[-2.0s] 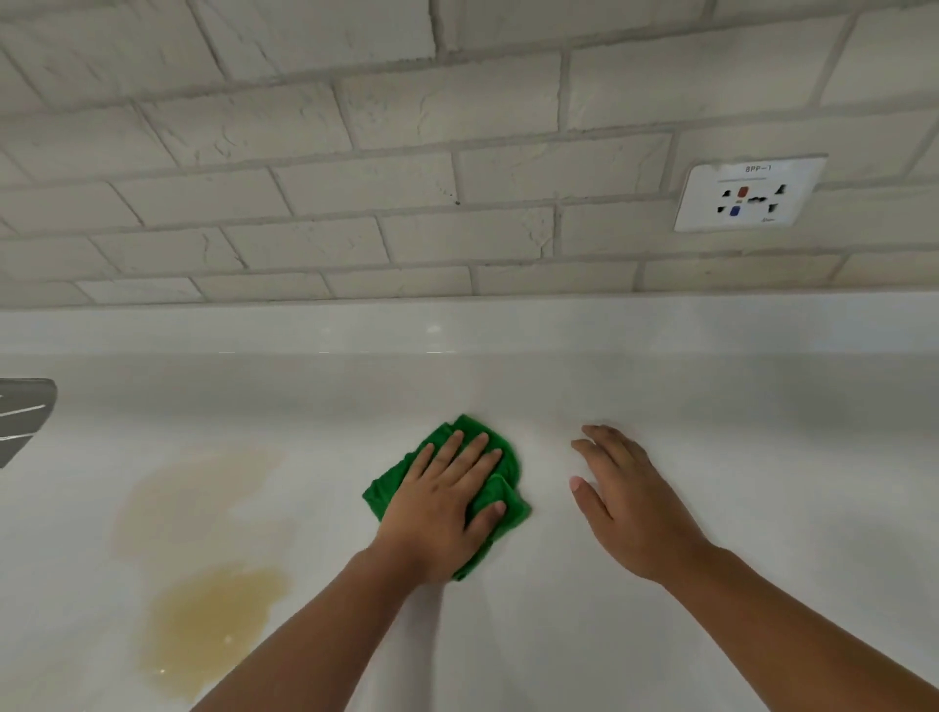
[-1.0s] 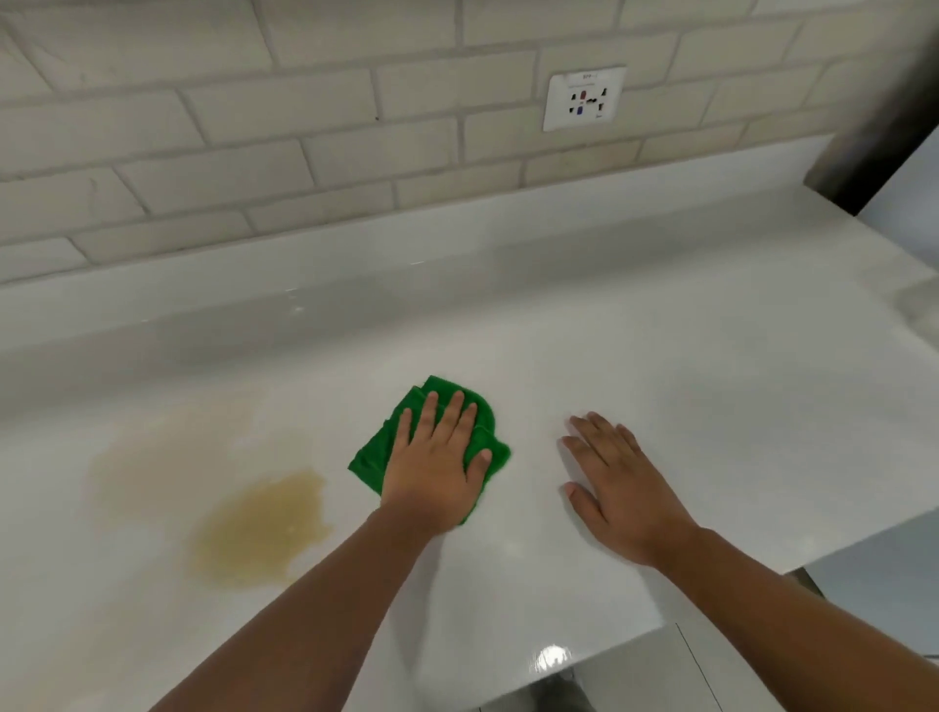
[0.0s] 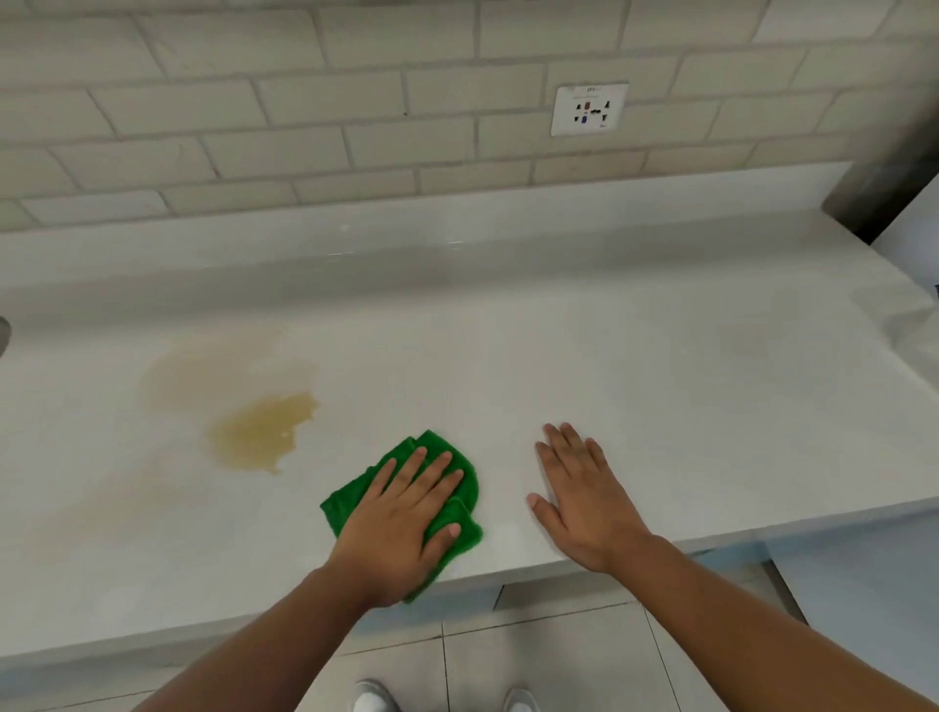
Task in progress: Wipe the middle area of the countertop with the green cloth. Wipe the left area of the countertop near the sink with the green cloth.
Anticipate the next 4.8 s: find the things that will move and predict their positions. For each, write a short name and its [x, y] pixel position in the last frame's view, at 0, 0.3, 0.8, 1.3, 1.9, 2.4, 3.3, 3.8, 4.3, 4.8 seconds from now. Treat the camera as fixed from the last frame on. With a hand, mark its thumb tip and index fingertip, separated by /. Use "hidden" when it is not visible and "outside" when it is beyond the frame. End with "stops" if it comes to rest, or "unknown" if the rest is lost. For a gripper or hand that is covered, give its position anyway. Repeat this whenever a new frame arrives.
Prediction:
green cloth: [403, 509] [433, 439] [399, 462] [521, 445] [433, 482] [360, 496] [291, 504] [207, 546] [197, 541] [209, 519]
left hand: [454, 523]/[456, 468] [483, 427]/[456, 392] [455, 453]/[430, 412] [572, 457]/[566, 416] [407, 469]/[434, 463] [258, 507]/[268, 477] outside outside outside outside
right hand: [535, 490]/[541, 439] [539, 487]/[545, 436] [597, 447]/[591, 402] [608, 450]/[606, 407] [459, 492]/[452, 458] [336, 503]/[369, 443] [241, 514]/[286, 451] [151, 572]/[196, 495] [159, 567]/[164, 508] [162, 572]/[188, 519]

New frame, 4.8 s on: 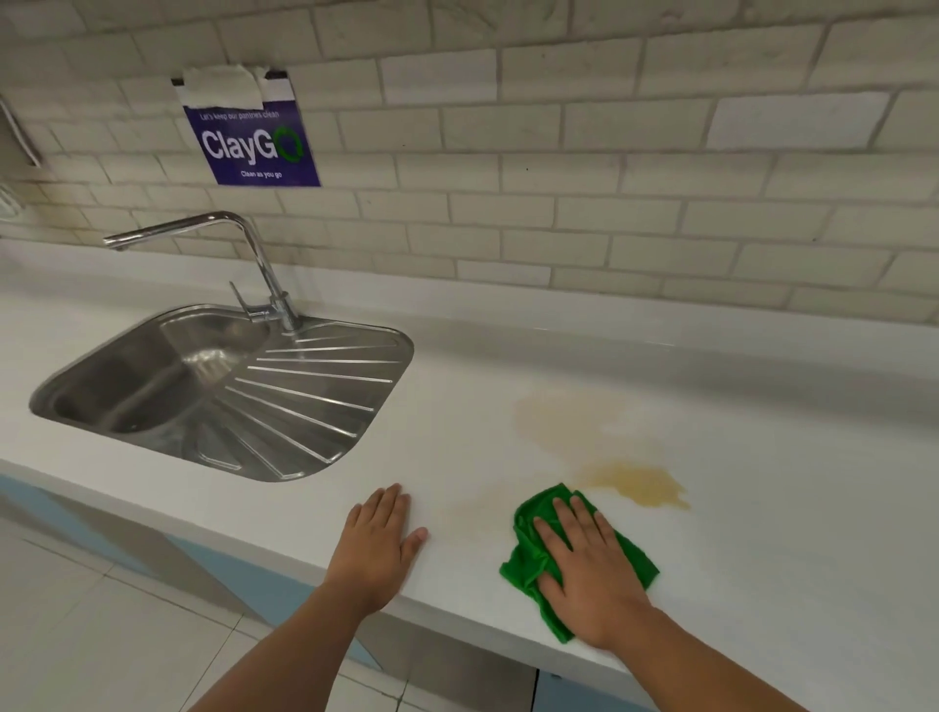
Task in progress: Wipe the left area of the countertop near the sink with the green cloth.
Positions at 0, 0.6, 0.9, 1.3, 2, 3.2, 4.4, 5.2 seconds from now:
green cloth: [577, 558] [549, 559] [568, 575] [516, 583] [540, 580] [518, 591] [472, 516] [570, 523]
left hand: [420, 526]/[401, 487] [402, 519]/[403, 500] [398, 518]/[402, 498] [391, 515]/[402, 493] [394, 519]/[402, 495] [387, 508]/[398, 490] [510, 498]/[487, 463] [618, 530]/[600, 482]
right hand: [542, 591]/[548, 549] [511, 561]/[525, 509] [530, 574]/[550, 518] [482, 593]/[488, 535] [505, 588]/[513, 531] [483, 602]/[489, 543] [605, 590]/[603, 536] [713, 557]/[727, 514]

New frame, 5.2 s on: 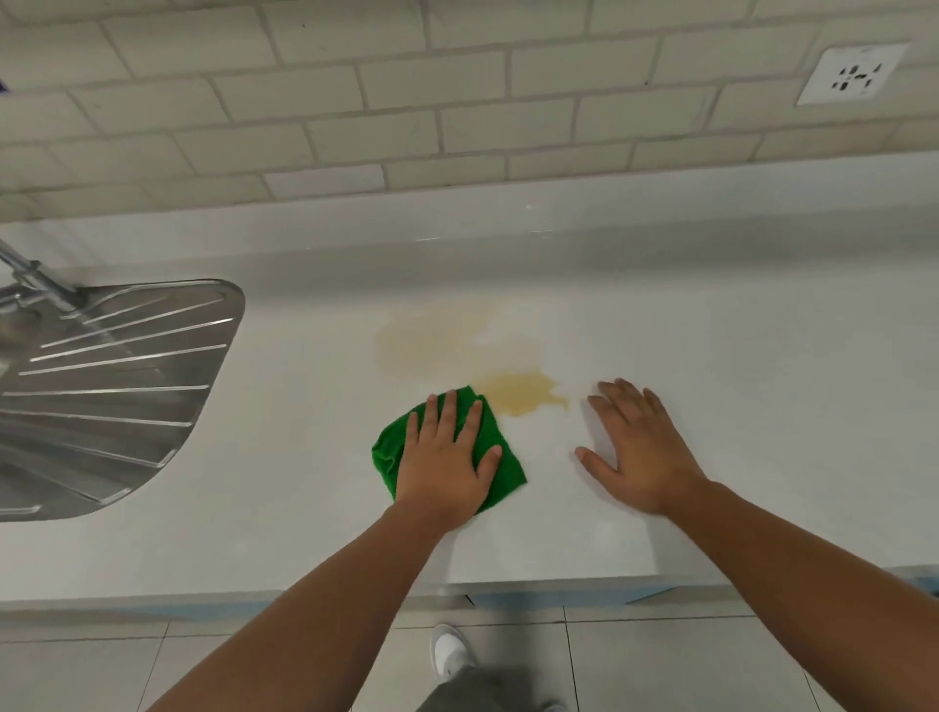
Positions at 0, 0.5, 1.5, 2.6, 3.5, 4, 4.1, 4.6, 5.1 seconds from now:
green cloth: [448, 452] [436, 417] [429, 468] [491, 419] [521, 477] [559, 416] [568, 441] [530, 404] [449, 423]
left hand: [494, 446]/[472, 400] [477, 402]/[451, 365] [473, 477]/[471, 426] [537, 421]/[531, 380] [573, 480]/[552, 429] [609, 405]/[578, 368] [617, 434]/[593, 391] [581, 389]/[545, 358] [494, 400]/[459, 371]
right hand: [584, 445]/[594, 397] [588, 446]/[602, 394] [590, 447]/[603, 395] [591, 449]/[604, 397] [635, 437]/[626, 377] [639, 439]/[628, 382] [639, 441]/[628, 381] [639, 443]/[628, 381] [577, 406]/[573, 358]

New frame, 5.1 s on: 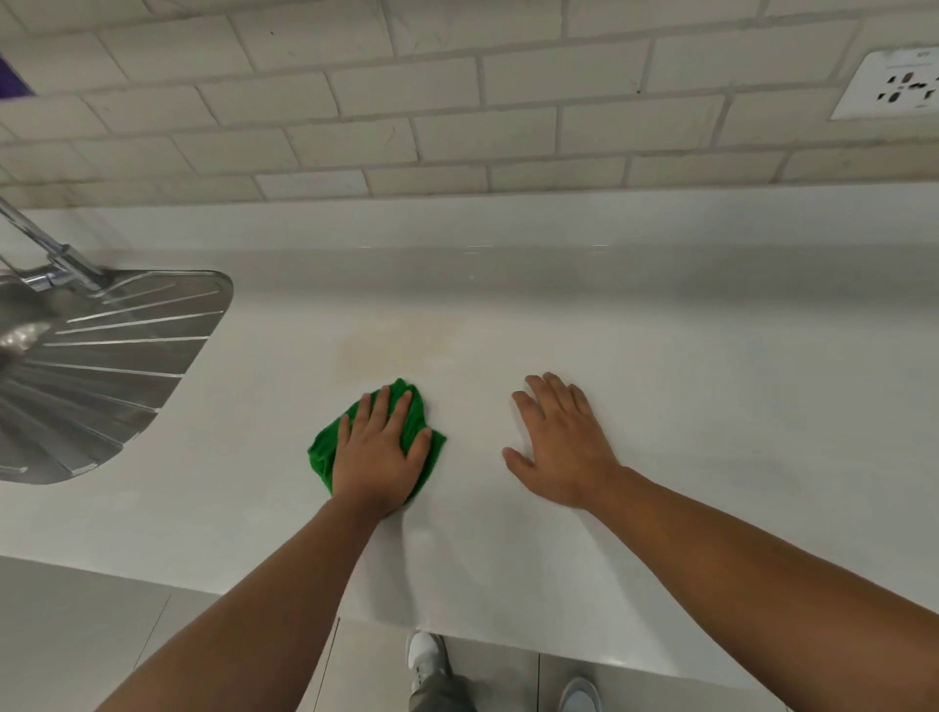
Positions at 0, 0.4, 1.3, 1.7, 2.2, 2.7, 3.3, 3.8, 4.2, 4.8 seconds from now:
green cloth: [377, 445] [468, 444] [414, 393] [482, 399] [456, 358] [420, 339] [444, 352] [497, 345] [441, 309] [480, 346]
left hand: [424, 428]/[402, 391] [516, 454]/[515, 403] [457, 390]/[450, 354] [528, 403]/[527, 364] [502, 347]/[480, 316] [459, 330]/[444, 305] [482, 353]/[478, 321] [538, 350]/[535, 316] [484, 297]/[465, 275] [523, 344]/[513, 315]
right hand: [508, 447]/[521, 393] [558, 392]/[566, 357] [554, 395]/[567, 356] [560, 393]/[567, 355] [548, 362]/[564, 334] [553, 337]/[569, 314] [543, 334]/[568, 313] [552, 322]/[574, 306] [594, 360]/[611, 328] [632, 372]/[637, 346]

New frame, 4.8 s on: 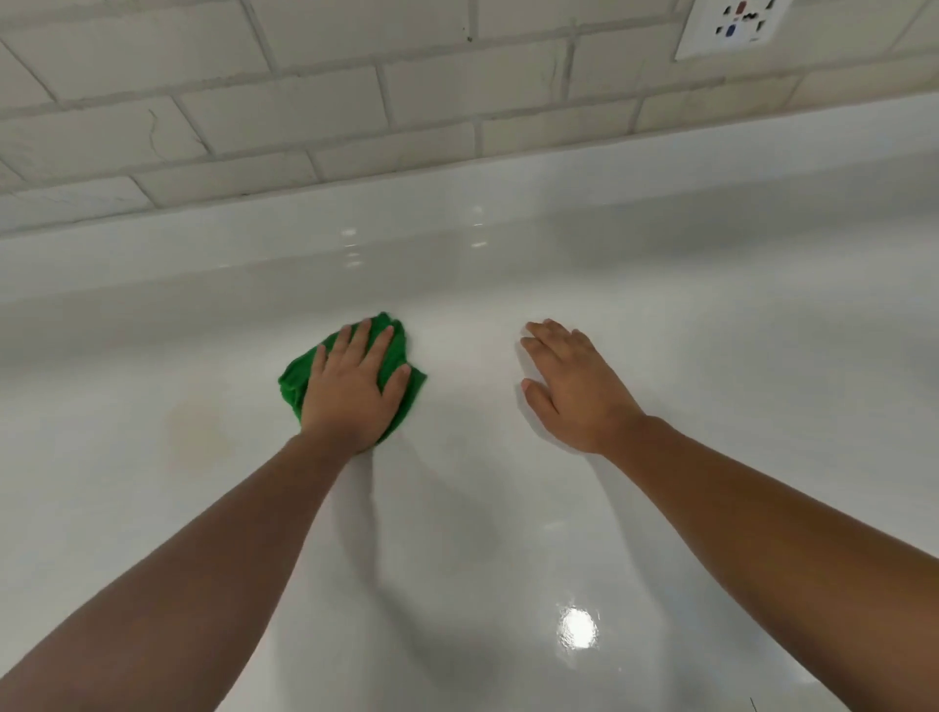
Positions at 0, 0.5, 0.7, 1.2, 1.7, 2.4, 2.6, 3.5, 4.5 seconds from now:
green cloth: [352, 380] [505, 441] [532, 509] [305, 623] [173, 697] outside [15, 614] outside [19, 507]
left hand: [402, 368]/[385, 331] [570, 438]/[540, 385] [607, 526]/[573, 451] [376, 605]/[340, 528] [244, 664]/[221, 586] outside [77, 589]/[64, 524] [49, 558]/[55, 492] [73, 475]/[59, 432]
right hand: [528, 379]/[528, 342] [618, 427]/[608, 382] [613, 451]/[603, 403] [550, 525]/[530, 460] [334, 567]/[338, 494] [170, 592]/[224, 492] [167, 590]/[217, 488] [212, 511]/[262, 430] [216, 510]/[259, 429]

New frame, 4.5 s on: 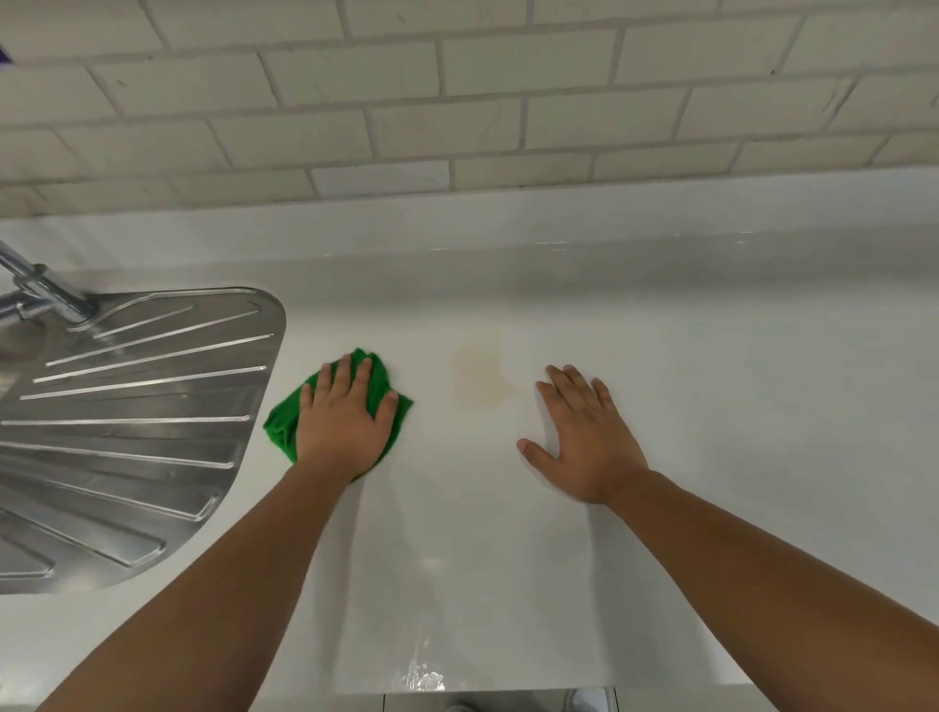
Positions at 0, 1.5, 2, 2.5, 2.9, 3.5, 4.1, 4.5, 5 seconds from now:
green cloth: [337, 414] [407, 419] [455, 447] [508, 398] [429, 392] [468, 399] [576, 324] [490, 349] [519, 367]
left hand: [389, 392]/[362, 360] [461, 406]/[438, 367] [505, 452]/[500, 402] [562, 395]/[550, 353] [478, 379]/[458, 345] [515, 392]/[493, 355] [627, 314]/[596, 285] [536, 338]/[509, 310] [561, 358]/[539, 323]
right hand: [524, 434]/[543, 376] [575, 423]/[592, 371] [577, 425]/[591, 369] [575, 426]/[597, 362] [573, 428]/[595, 363] [641, 359]/[641, 322] [659, 331]/[660, 302] [664, 323]/[661, 300] [622, 316]/[624, 297]

